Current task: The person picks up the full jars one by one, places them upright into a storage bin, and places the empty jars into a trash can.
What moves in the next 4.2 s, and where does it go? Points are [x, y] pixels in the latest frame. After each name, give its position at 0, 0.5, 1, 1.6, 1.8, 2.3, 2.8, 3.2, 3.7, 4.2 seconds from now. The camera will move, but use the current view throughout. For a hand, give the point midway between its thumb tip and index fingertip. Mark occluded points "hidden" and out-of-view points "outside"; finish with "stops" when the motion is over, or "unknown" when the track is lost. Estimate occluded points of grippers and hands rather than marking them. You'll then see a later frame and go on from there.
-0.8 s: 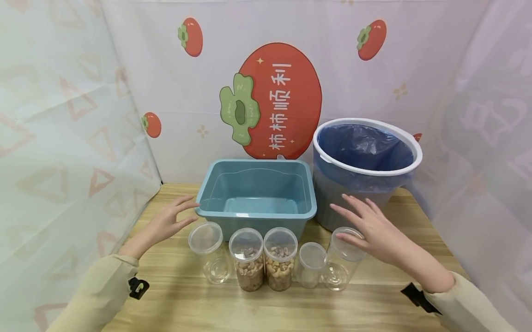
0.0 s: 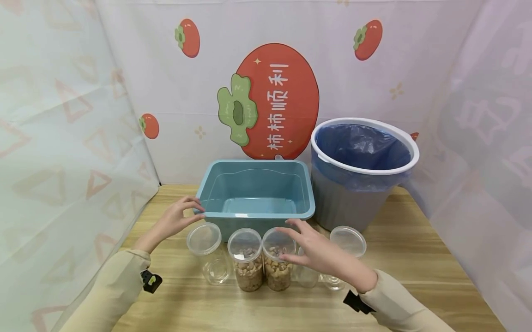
clear jar of cashews: [278, 260] [278, 260] [279, 260] [282, 240] [284, 230] [286, 204] [285, 175] [280, 171] [280, 178] [282, 189]
right hand: [277, 245] [271, 247] [272, 245] [277, 221] [279, 209] [281, 176] [281, 143] [276, 143] [275, 157] [277, 173]

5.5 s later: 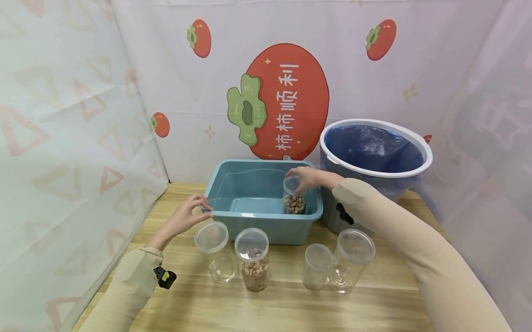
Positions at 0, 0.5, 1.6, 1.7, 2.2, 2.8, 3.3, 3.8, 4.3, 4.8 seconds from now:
clear jar of cashews: [254, 260] [254, 260] [254, 260] [254, 260] [253, 262] [252, 263] [250, 259] [252, 247] [254, 226] [258, 203]
right hand: [290, 185] [279, 189] [249, 238] [248, 241] [242, 250] [244, 252] [243, 245] [245, 230] [247, 205] [252, 176]

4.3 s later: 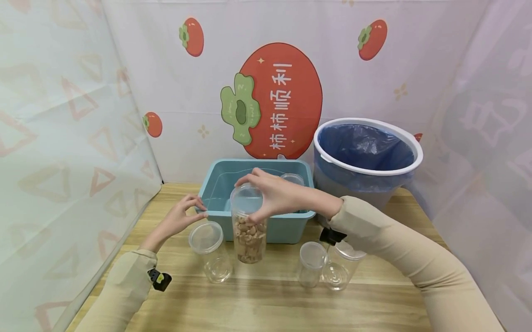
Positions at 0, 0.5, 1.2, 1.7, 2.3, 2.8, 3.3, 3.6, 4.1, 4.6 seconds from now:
clear jar of cashews: [249, 225] [253, 202] [259, 172] [260, 175] [261, 188] [262, 196] stops
right hand: [241, 204] [245, 175] [251, 143] [252, 150] [253, 171] [254, 185] [255, 192] [255, 195] [256, 194] [256, 187]

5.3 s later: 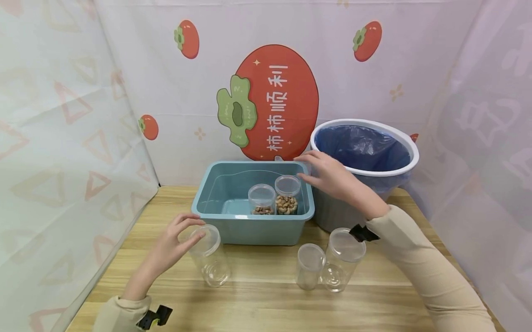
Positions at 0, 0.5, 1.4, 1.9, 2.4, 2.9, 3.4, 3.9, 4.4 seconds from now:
tall empty clear jar: [209, 255] [209, 255] [209, 255] [209, 255] [210, 251] [210, 238] [218, 225] [229, 206] [242, 179]
left hand: [202, 232] [205, 239] [206, 246] [207, 246] [206, 244] [202, 232] [201, 214] [206, 195] [224, 166]
right hand: [296, 170] [352, 170] [381, 177] stops

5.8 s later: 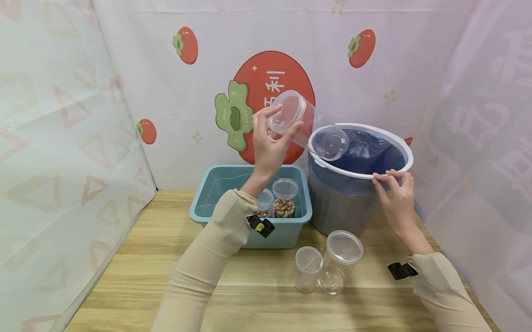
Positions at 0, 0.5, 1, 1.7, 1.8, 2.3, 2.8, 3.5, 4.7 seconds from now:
tall empty clear jar: [308, 126] [322, 129] [330, 138] [334, 150] [333, 159] hidden hidden hidden hidden
left hand: [292, 113] [314, 116] [329, 127] [333, 147] [330, 152] [324, 181] [323, 212] [319, 244] [316, 267]

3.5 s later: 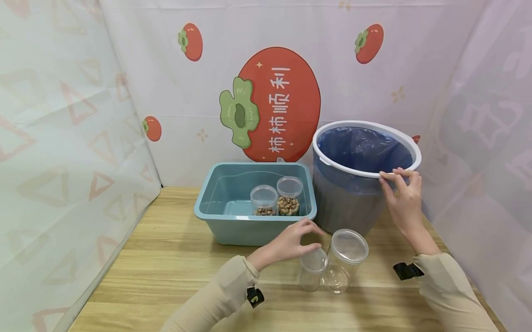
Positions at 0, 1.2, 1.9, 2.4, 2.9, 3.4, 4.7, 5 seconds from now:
small empty frosted jar: [312, 268] [312, 268] [311, 268] [308, 263] [306, 254] [303, 240] [308, 174] [313, 158]
left hand: [323, 243] [321, 266] [320, 266] [316, 257] [313, 247] [308, 232] [304, 161] [307, 144]

